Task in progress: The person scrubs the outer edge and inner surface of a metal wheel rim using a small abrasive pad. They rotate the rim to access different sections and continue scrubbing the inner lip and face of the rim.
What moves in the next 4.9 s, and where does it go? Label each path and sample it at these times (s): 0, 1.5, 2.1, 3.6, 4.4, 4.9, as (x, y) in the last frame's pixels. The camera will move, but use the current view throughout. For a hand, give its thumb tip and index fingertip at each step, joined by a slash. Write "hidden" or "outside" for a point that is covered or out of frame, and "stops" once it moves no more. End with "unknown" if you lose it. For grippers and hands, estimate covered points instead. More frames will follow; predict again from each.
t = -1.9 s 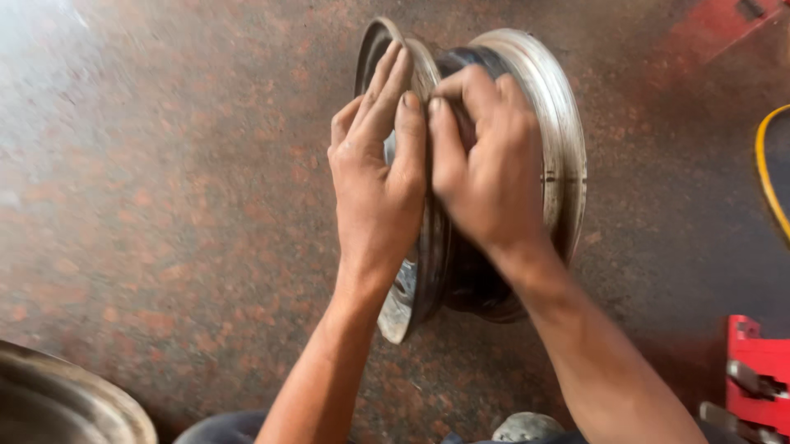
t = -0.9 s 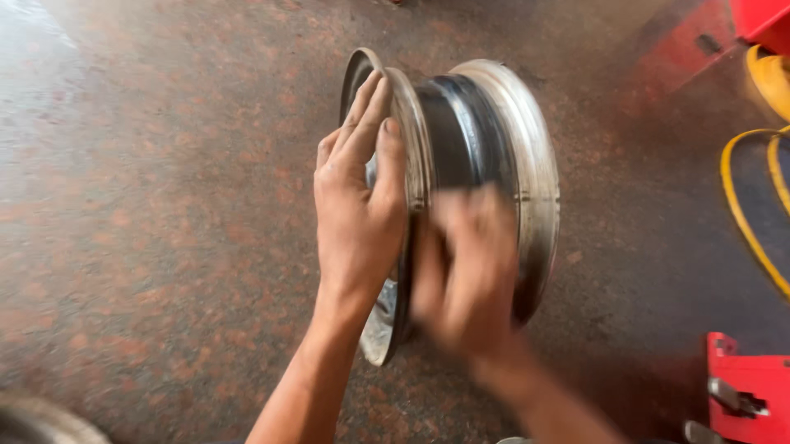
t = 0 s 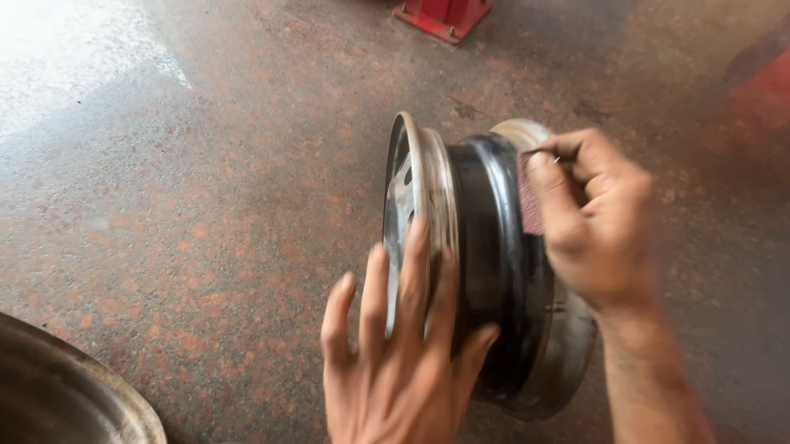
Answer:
small silver and black wheel rim: (488, 259) (528, 300) (533, 318) (478, 278) (475, 274) (471, 275)
small maroon abrasive pad: (533, 194) (601, 205) (563, 210) (477, 277) (478, 240) (500, 260)
left hand: (491, 333)/(437, 257) (525, 385)/(480, 313) (526, 377)/(479, 306) (440, 222)/(432, 164) (438, 223)/(421, 160) (430, 218)/(416, 154)
right hand: (539, 157)/(529, 159) (587, 185)/(585, 177) (579, 174)/(566, 169) (473, 246)/(470, 244) (479, 228)/(480, 234) (472, 249)/(471, 255)

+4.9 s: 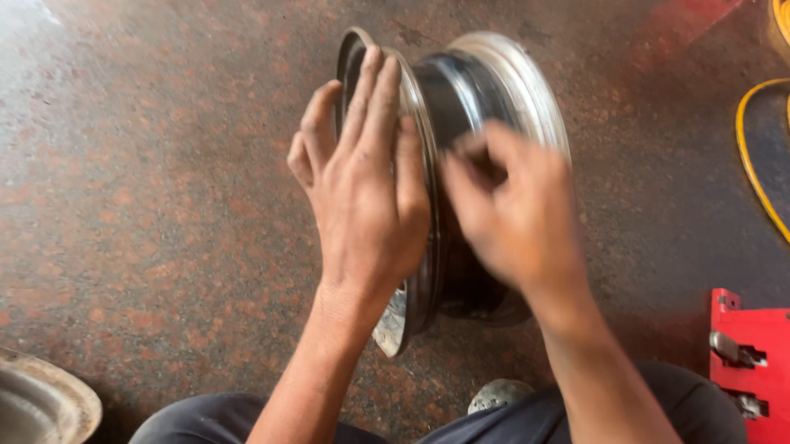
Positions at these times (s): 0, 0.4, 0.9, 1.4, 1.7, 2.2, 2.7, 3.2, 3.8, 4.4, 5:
small silver and black wheel rim: (451, 187) (452, 188) (447, 184) (449, 188) (448, 187) (450, 187) (444, 189) (472, 188) (533, 169) (525, 192) (449, 226)
small maroon abrasive pad: (475, 170) (466, 123) (475, 162) (472, 174) (470, 178) (446, 123) (463, 209) (495, 279) (584, 153) (602, 235) (541, 264)
left hand: (405, 131)/(381, 64) (403, 134)/(383, 68) (396, 127)/(377, 57) (399, 129)/(376, 56) (395, 125)/(372, 54) (395, 125)/(375, 62) (396, 114)/(371, 50) (411, 123)/(368, 67) (475, 159)/(452, 134) (481, 190)/(445, 164) (423, 254)/(414, 260)
right hand: (448, 162)/(445, 170) (444, 122)/(446, 130) (444, 154)/(440, 165) (442, 140)/(440, 149) (440, 142)/(438, 154) (425, 118)/(437, 128) (437, 156)/(437, 166) (485, 255)/(486, 258) (558, 130)/(563, 130) (587, 204)/(590, 197) (533, 234)/(541, 235)

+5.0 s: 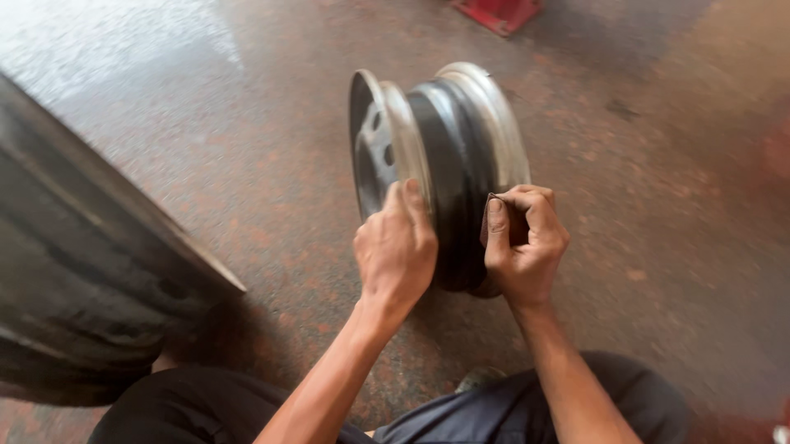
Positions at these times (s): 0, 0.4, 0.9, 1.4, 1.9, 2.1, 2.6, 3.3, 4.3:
small silver and black wheel rim: (441, 183) (354, 194) (339, 189) (345, 179) stops
small maroon abrasive pad: (496, 222) (397, 210) (349, 209) (333, 164) (327, 199) (327, 197) (315, 166) (308, 171) (290, 126)
left hand: (412, 184)/(421, 207) (283, 175)/(337, 187) (281, 161)/(264, 117) (284, 144)/(268, 102) (280, 135)/(268, 96) (278, 133)/(269, 96) (282, 134)/(268, 95) (277, 130)/(265, 95) (279, 133)/(275, 101)
right hand: (493, 198)/(500, 201) (401, 185)/(409, 191) (321, 196)/(324, 190) (313, 152)/(312, 142) (334, 212)/(326, 187) (332, 205)/(314, 180) (327, 195)/(316, 171) (315, 178)/(301, 154) (314, 159)/(297, 129)

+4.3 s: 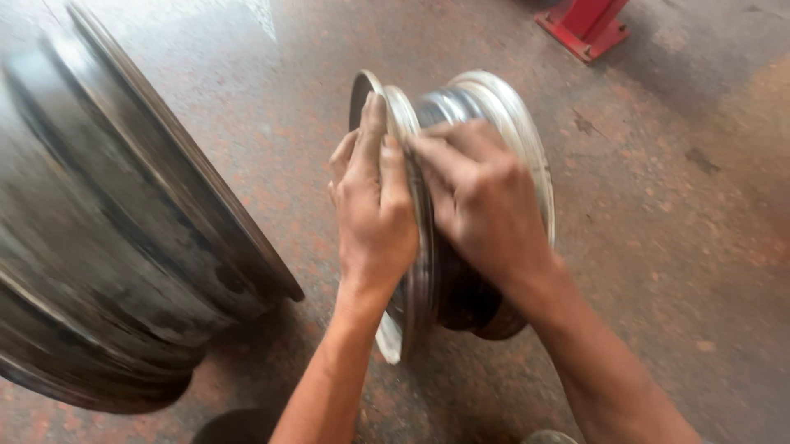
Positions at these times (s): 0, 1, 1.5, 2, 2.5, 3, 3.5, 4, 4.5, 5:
small silver and black wheel rim: (453, 212) (451, 204) (445, 200) (439, 196) (447, 195) (448, 194) (446, 196) (445, 188) stops
small maroon abrasive pad: (415, 146) (490, 240) (458, 183) (444, 209) (440, 186) (442, 193) (437, 235) (428, 157) (440, 234) (419, 134)
left hand: (391, 149)/(381, 106) (389, 130)/(374, 78) (390, 131)/(375, 82) (380, 132)/(366, 81) (382, 129)/(375, 81) (383, 126)/(381, 87) (381, 129)/(374, 90) (382, 129)/(377, 93) (379, 123)/(371, 85) (382, 130)/(375, 92)
right hand: (434, 188)/(423, 151) (490, 219)/(469, 216) (431, 180)/(441, 182) (418, 187)/(419, 192) (421, 185)/(416, 192) (420, 181)/(419, 181) (415, 207)/(409, 207) (417, 159)/(413, 158) (414, 204)/(409, 207) (409, 137)/(408, 138)

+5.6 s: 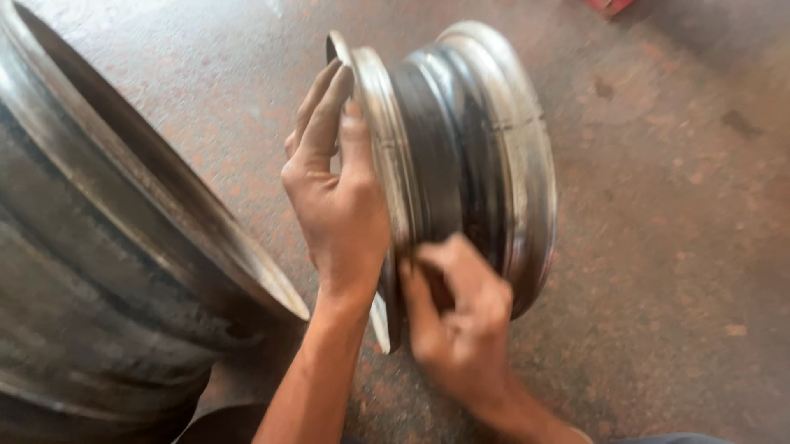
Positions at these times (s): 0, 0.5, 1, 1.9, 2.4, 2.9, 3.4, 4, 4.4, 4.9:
small silver and black wheel rim: (444, 179) (449, 173) (459, 204) (482, 274) (481, 291) (474, 301) (459, 293) (473, 249) (473, 243) (474, 243)
small maroon abrasive pad: (432, 284) (457, 325) (510, 64) (623, 222) (675, 236) (653, 274) (602, 273) (559, 155) (536, 144) (530, 150)
large dull grey wheel rim: (111, 247) (111, 247) (111, 247) (111, 247) (48, 189) (71, 192) (198, 220) stops
left hand: (354, 115)/(352, 74) (348, 104)/(339, 60) (394, 266)/(380, 278) (376, 245)/(362, 283) (95, 126)/(71, 128) (92, 207)/outside (378, 189)/(381, 215) (422, 113)/(404, 182) (429, 108)/(414, 176) (435, 108)/(425, 168)
right hand: (409, 257)/(405, 247) (433, 309)/(434, 312) (510, 24)/(509, 41) (668, 198)/(653, 197) (724, 209)/(699, 215) (714, 251)/(690, 261) (643, 244)/(643, 241) (548, 150)/(554, 143) (519, 149)/(523, 135) (530, 143)/(534, 134)

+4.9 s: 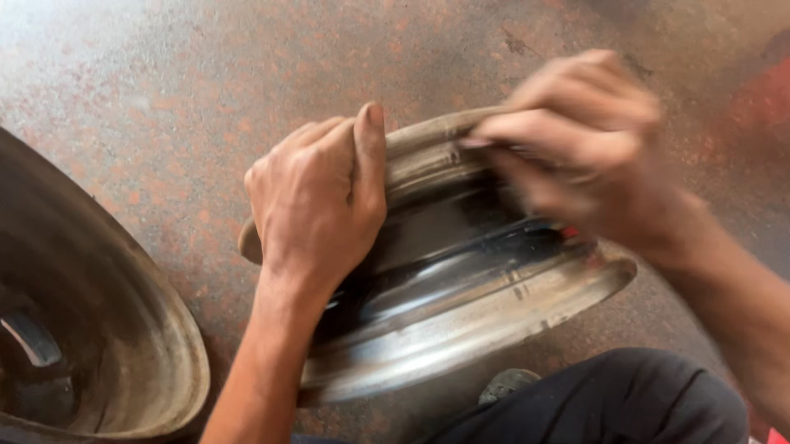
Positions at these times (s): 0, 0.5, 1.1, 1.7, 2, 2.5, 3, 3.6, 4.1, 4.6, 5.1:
small silver and black wheel rim: (432, 257) (425, 269) (425, 264) (425, 255) (428, 253) (430, 261) (433, 253) (435, 259) (432, 266) (428, 271) (439, 275)
small maroon abrasive pad: (484, 148) (433, 168) (463, 156) (506, 123) (530, 120) (499, 119) (524, 114) (511, 119) (444, 136) (533, 146) (710, 160)
left hand: (377, 106)/(370, 173) (374, 116)/(362, 178) (395, 143)/(387, 135) (394, 147)/(390, 137) (388, 148)/(389, 136) (386, 147)/(387, 140) (385, 144)/(388, 134) (371, 170)/(385, 139) (368, 178)/(388, 143) (364, 189)/(384, 148) (336, 200)/(351, 153)
right hand: (483, 140)/(488, 131) (447, 155)/(457, 154) (468, 151)/(472, 143) (472, 143)/(481, 119) (494, 134)/(502, 116) (487, 143)/(490, 125) (489, 133)/(491, 111) (473, 138)/(471, 124) (450, 156)/(451, 137) (485, 152)/(500, 137) (674, 149)/(692, 147)

